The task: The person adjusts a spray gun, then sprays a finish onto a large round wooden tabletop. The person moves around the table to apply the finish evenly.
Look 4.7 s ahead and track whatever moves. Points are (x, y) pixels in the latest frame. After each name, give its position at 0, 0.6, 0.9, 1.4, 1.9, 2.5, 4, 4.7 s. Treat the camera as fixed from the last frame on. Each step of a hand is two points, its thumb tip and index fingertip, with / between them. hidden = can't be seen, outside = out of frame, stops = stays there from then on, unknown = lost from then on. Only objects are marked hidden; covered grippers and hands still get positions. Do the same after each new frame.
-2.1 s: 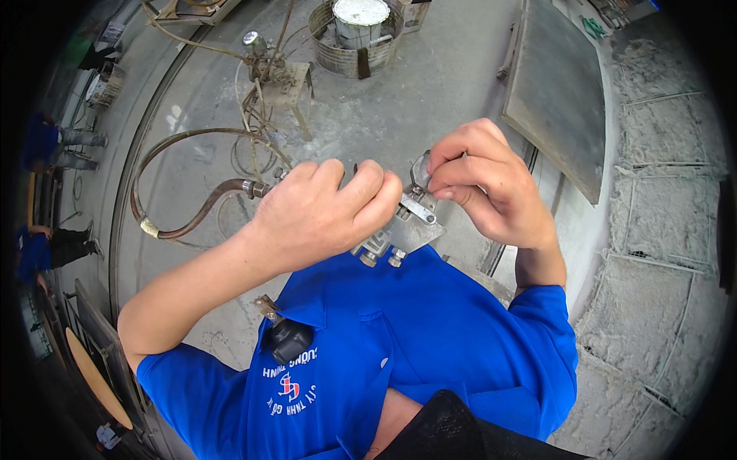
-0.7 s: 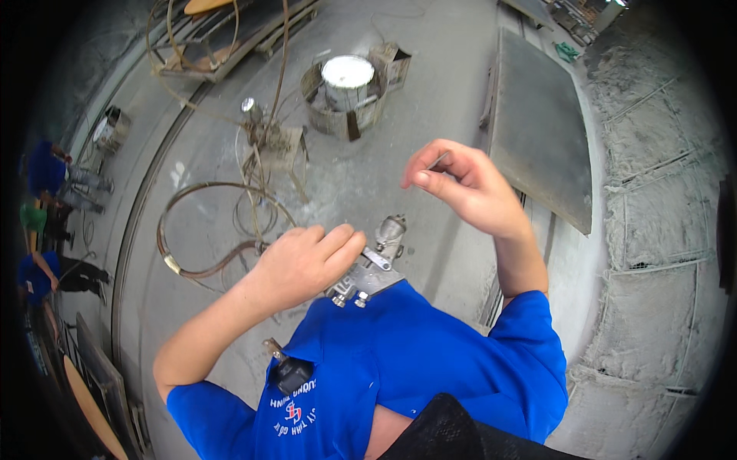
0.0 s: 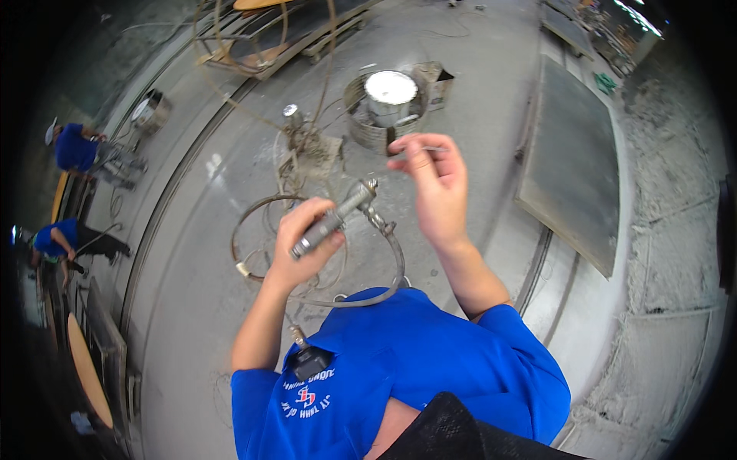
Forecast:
metal spray gun with hose: (340, 214) (291, 186) (289, 217) (295, 228) (297, 241) (305, 253) (287, 246) (289, 250)
thin metal cleaning needle: (419, 151) (393, 149) (355, 192) (347, 202) (345, 221) (338, 245) hidden (312, 229)
left hand: (348, 239)/(335, 210) (258, 178)/(307, 191) (252, 208)/(303, 224) (256, 217)/(309, 235) (259, 230)/(313, 249) (268, 241)/(320, 260) (264, 237)/(300, 245) (256, 246)/(302, 255)
right hand: (413, 143)/(408, 139) (383, 149)/(383, 138) (348, 195)/(345, 186) (341, 203)/(335, 197) (338, 226)/(333, 218) (339, 247)/(333, 243) (456, 147)/(448, 140) (318, 230)/(314, 224)

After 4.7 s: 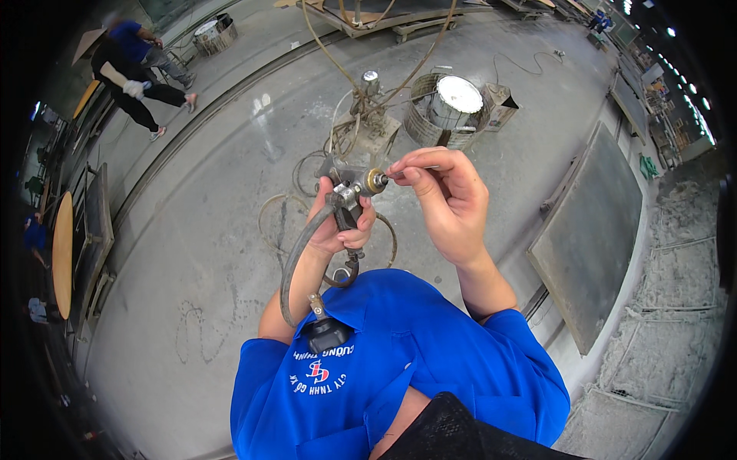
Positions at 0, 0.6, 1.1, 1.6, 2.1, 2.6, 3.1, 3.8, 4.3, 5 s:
metal spray gun with hose: (348, 193) (350, 193) (349, 196) (354, 196) (343, 193) (342, 196) (344, 197) (330, 202) (330, 203) (361, 195)
thin metal cleaning needle: (405, 171) (409, 180) (412, 188) (414, 184) (525, 152) (423, 184) (405, 182) (418, 179) (408, 185) (410, 174)
left hand: (310, 176)/(362, 203) (313, 176)/(365, 204) (310, 177)/(366, 206) (312, 175)/(369, 205) (308, 178)/(361, 202) (305, 181)/(359, 208) (306, 181)/(359, 208) (295, 188)/(351, 216) (294, 190)/(347, 218) (330, 177)/(378, 205)
right hand: (411, 175)/(411, 167) (467, 152)/(476, 152) (414, 191)/(422, 187) (413, 186)/(421, 181) (500, 150)/(512, 152) (414, 183)/(422, 180) (401, 184)/(409, 183) (421, 182)/(428, 176) (404, 185)/(407, 179) (412, 178)/(416, 180)

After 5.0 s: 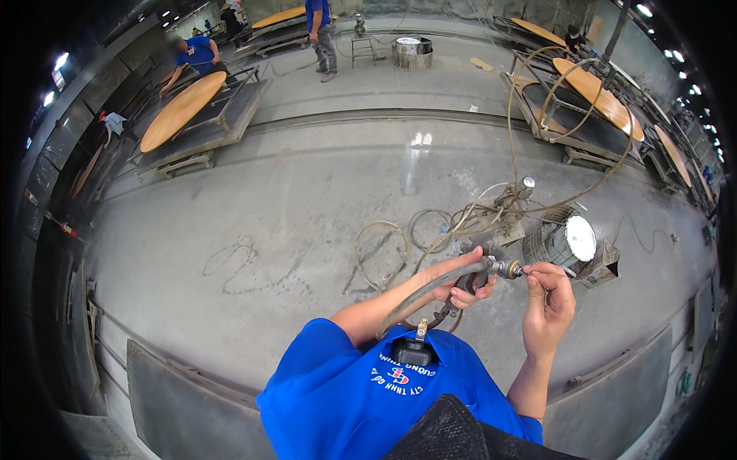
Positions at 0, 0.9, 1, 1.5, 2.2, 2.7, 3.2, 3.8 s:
metal spray gun with hose: (484, 268) (498, 263) (505, 263) (448, 230) (440, 231) (440, 238) (433, 235) (439, 241)
thin metal cleaning needle: (532, 273) (543, 273) (550, 275) (552, 270) (554, 264) (539, 256) (514, 240) (482, 228)
left hand: (472, 241)/(490, 282) (477, 234)/(496, 281) (482, 235)/(502, 281) (426, 207)/(461, 239) (413, 215)/(459, 240) (417, 224)/(457, 242) (404, 217)/(443, 246) (412, 218)/(448, 252)
right hand: (531, 276)/(534, 279) (544, 276)/(544, 274) (549, 277)/(549, 275) (620, 297)/(617, 287) (554, 261)/(557, 256) (539, 254)/(541, 250) (514, 244)/(516, 237) (486, 233)/(488, 224)

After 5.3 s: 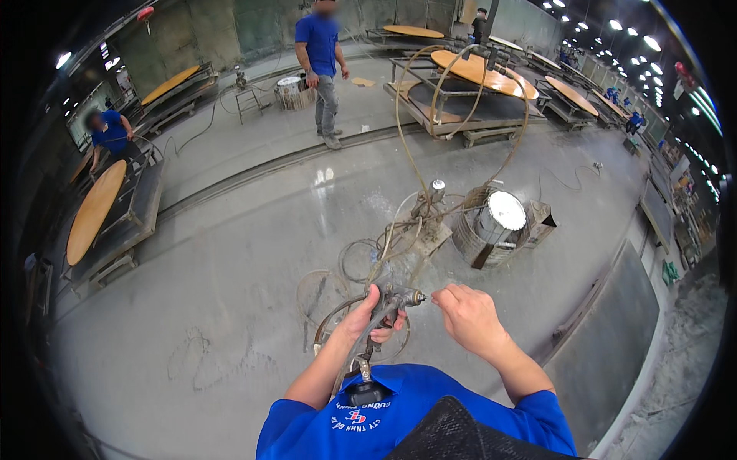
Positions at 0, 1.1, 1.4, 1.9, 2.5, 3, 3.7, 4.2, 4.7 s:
metal spray gun with hose: (393, 301) (396, 309) (402, 312) (404, 311) (404, 310) (403, 313) (407, 311) (392, 304) (341, 270)
thin metal cleaning needle: (432, 298) (436, 307) (437, 310) (440, 310) hidden hidden hidden hidden (493, 278)
left hand: (366, 284)/(400, 315) (378, 295)/(407, 323) (385, 296)/(410, 325) (388, 298)/(413, 327) (386, 298)/(412, 327) (385, 297)/(410, 326) (391, 297)/(416, 327) (368, 288)/(396, 315) (318, 259)/(352, 273)
right hand: (444, 307)/(441, 302) (445, 316)/(440, 309) (444, 315)/(448, 313) (447, 313)/(447, 314) (457, 319)/(442, 307) (451, 322)/(446, 313) (451, 315)/(445, 312) (456, 312)/(450, 308) (498, 280)/(488, 274)

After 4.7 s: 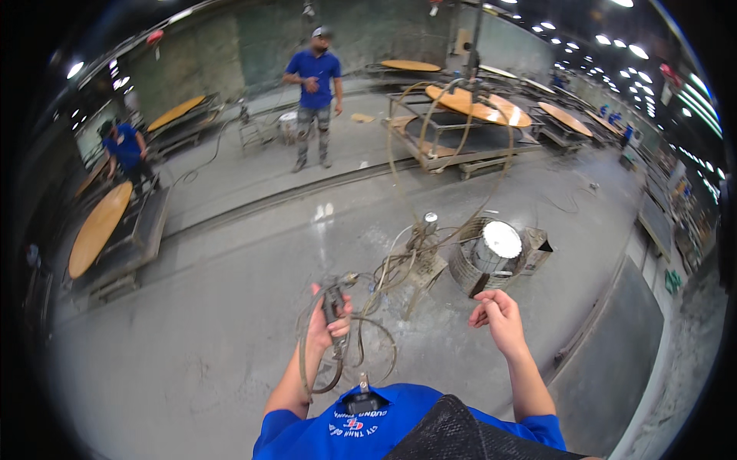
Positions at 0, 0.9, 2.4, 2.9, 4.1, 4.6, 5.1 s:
metal spray gun with hose: (334, 297) (273, 264) (293, 206) (305, 181) (319, 164) stops
left hand: (312, 286)/(344, 299) (271, 262)/(279, 254) (297, 206)/(301, 197) (306, 184)/(317, 186) (322, 166)/(328, 161) (326, 172)/(333, 167) (319, 168)/(329, 164)
right hand: (485, 301)/(476, 296) (461, 275)/(452, 283) outside outside unknown

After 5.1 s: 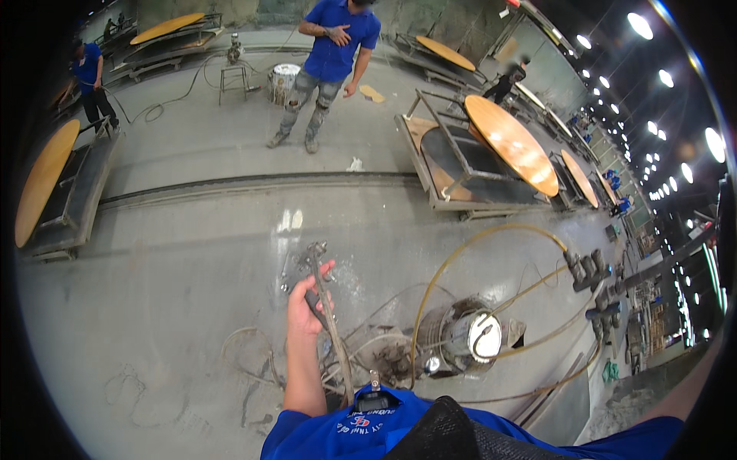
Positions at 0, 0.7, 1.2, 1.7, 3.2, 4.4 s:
metal spray gun with hose: (312, 274) (298, 379) outside outside outside outside
left hand: (309, 279)/(327, 266) (288, 375)/(312, 381) outside outside outside outside
right hand: (693, 114)/(692, 104) (327, 408)/(306, 399) outside outside outside outside

